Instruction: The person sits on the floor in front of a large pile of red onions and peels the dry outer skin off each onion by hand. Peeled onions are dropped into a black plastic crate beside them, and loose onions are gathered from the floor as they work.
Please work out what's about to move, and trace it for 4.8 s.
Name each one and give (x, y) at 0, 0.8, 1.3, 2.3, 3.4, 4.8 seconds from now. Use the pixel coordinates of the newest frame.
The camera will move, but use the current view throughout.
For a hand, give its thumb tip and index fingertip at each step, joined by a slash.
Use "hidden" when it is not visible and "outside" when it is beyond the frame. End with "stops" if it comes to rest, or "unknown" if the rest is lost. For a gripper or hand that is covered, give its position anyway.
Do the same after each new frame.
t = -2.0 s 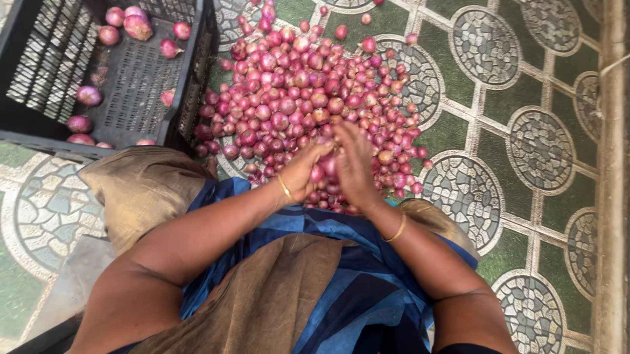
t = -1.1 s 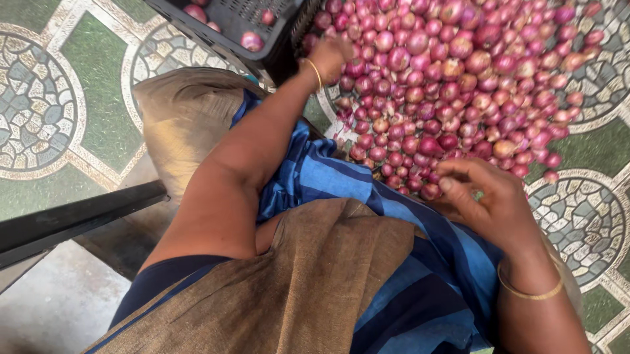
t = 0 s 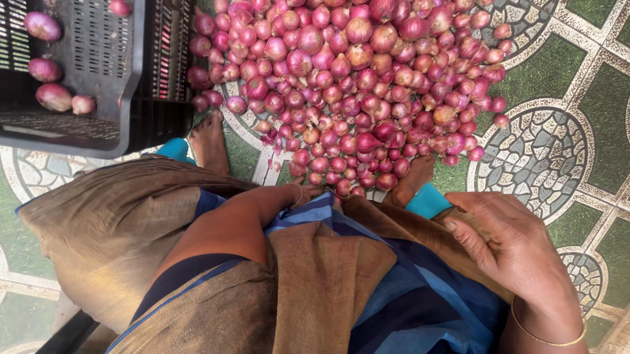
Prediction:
purple-red onion: hidden hidden hidden (367, 91) hidden (38, 41)
left hand: (310, 192)/(316, 182) (313, 121)/(325, 109) (344, 124)/(363, 109) (380, 105)/(386, 73) outside (243, 111)/(228, 87)
right hand: (447, 225)/(452, 198) (446, 228)/(450, 201) (444, 228)/(446, 203) (430, 229)/(433, 204) (368, 212)/(369, 192) (402, 206)/(396, 179)

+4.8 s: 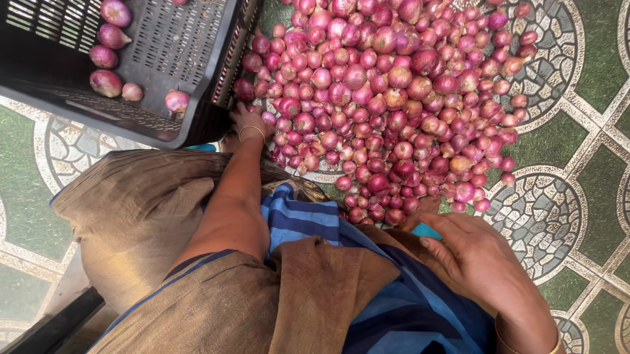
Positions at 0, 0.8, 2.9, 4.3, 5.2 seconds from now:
right hand: (424, 243)/(421, 219) (423, 244)/(421, 218) (403, 248)/(402, 225) (424, 248)/(416, 234) (483, 215)/(440, 170)

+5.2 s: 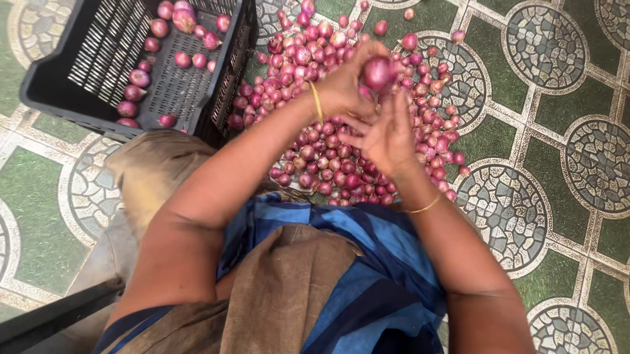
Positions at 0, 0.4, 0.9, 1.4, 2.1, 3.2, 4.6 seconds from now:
handful of large red onions: (377, 75) (366, 110) (351, 91) (380, 97) (404, 112) (398, 126) (402, 131)
left hand: (370, 111)/(384, 56) (364, 131)/(366, 94) (337, 61)/(358, 62) (379, 89)/(382, 72) (381, 117)/(392, 84) (377, 148)/(368, 121) (373, 151)/(371, 145)
right hand: (400, 97)/(372, 87) (356, 129)/(358, 108) (368, 132)/(371, 91) (357, 126)/(363, 112) (435, 99)/(411, 88) (418, 121)/(400, 103) (432, 123)/(401, 109)

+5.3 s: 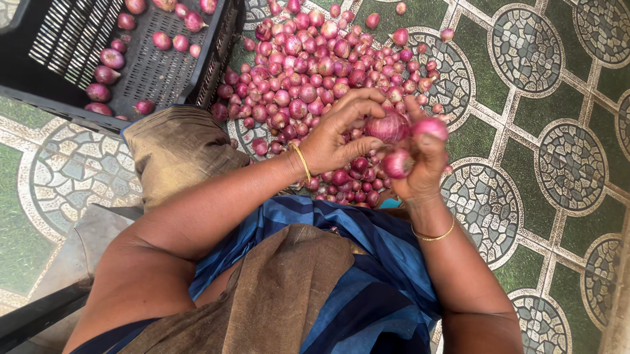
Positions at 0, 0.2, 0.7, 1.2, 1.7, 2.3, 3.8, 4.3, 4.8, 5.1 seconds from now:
handful of large red onions: (404, 138) (404, 140) (397, 146) (404, 141) (397, 138) (406, 135) (398, 143) (391, 153) (395, 154) (398, 155)
left hand: (378, 146)/(380, 117) (377, 146)/(376, 129) (377, 157)/(382, 124) (371, 154)/(379, 147) (375, 145)/(355, 128) (342, 166)/(349, 159) (368, 131)/(367, 118) (374, 171)/(379, 142) (376, 165)/(382, 138) (376, 164)/(381, 144)
right hand: (424, 136)/(407, 99) (408, 143)/(399, 108) (392, 153)/(399, 118) (414, 137)/(403, 117) (398, 136)/(401, 114) (415, 128)/(400, 115) (393, 148)/(408, 121) (383, 165)/(395, 115) (391, 159)/(399, 122) (399, 155)/(397, 122)

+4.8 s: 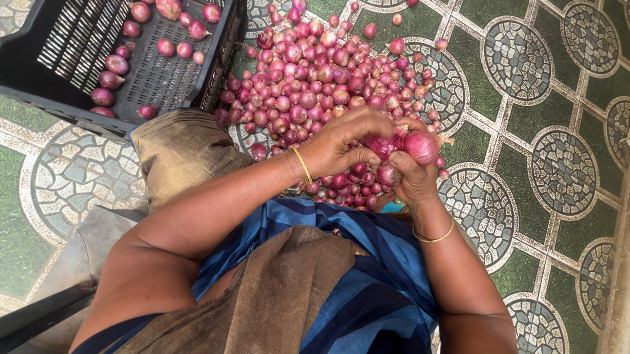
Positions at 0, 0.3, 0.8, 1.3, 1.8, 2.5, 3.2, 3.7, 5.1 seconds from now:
handful of large red onions: (397, 152) (400, 153) (405, 143) (405, 143) (408, 138) (402, 139) (396, 152) (389, 155) (352, 144)
left hand: (379, 163)/(384, 137) (379, 162)/(384, 143) (372, 166)/(375, 163) (377, 154)/(374, 132) (375, 176)/(365, 169) (376, 153)/(374, 154) (351, 168)/(342, 173) (364, 163)/(370, 128) (342, 98)/(358, 114)
right hand: (394, 157)/(401, 123) (401, 153)/(398, 123) (412, 137)/(404, 118) (415, 135)/(400, 118) (424, 132)/(416, 115) (414, 130)/(401, 117) (387, 163)/(399, 127) (372, 168)/(384, 136) (348, 177)/(347, 166)

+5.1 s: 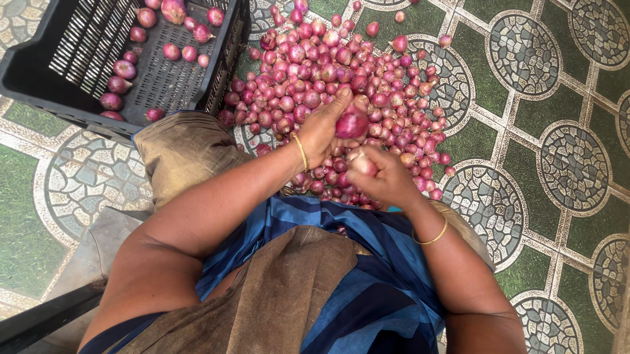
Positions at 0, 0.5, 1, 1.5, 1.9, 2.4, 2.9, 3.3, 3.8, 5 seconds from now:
handful of large red onions: (356, 141) (385, 155) (379, 154) (381, 144) (378, 145) (383, 142) (379, 146) (397, 154) (376, 155) (306, 129)
left hand: (346, 95)/(361, 111) (373, 166)/(362, 146) (375, 156)/(377, 128) (372, 143)/(370, 134) (365, 145)/(364, 148) (359, 137)/(356, 120) (365, 157)/(365, 151) (347, 171)/(327, 165) (371, 145)/(375, 121) (290, 110)/(310, 106)
right hand: (353, 174)/(352, 162) (393, 133)/(379, 135) (378, 146)/(376, 118) (365, 156)/(383, 126) (365, 156)/(378, 124) (371, 156)/(384, 123) (368, 161)/(390, 114) (413, 128)/(391, 125) (409, 126)/(366, 137) (335, 152)/(344, 112)

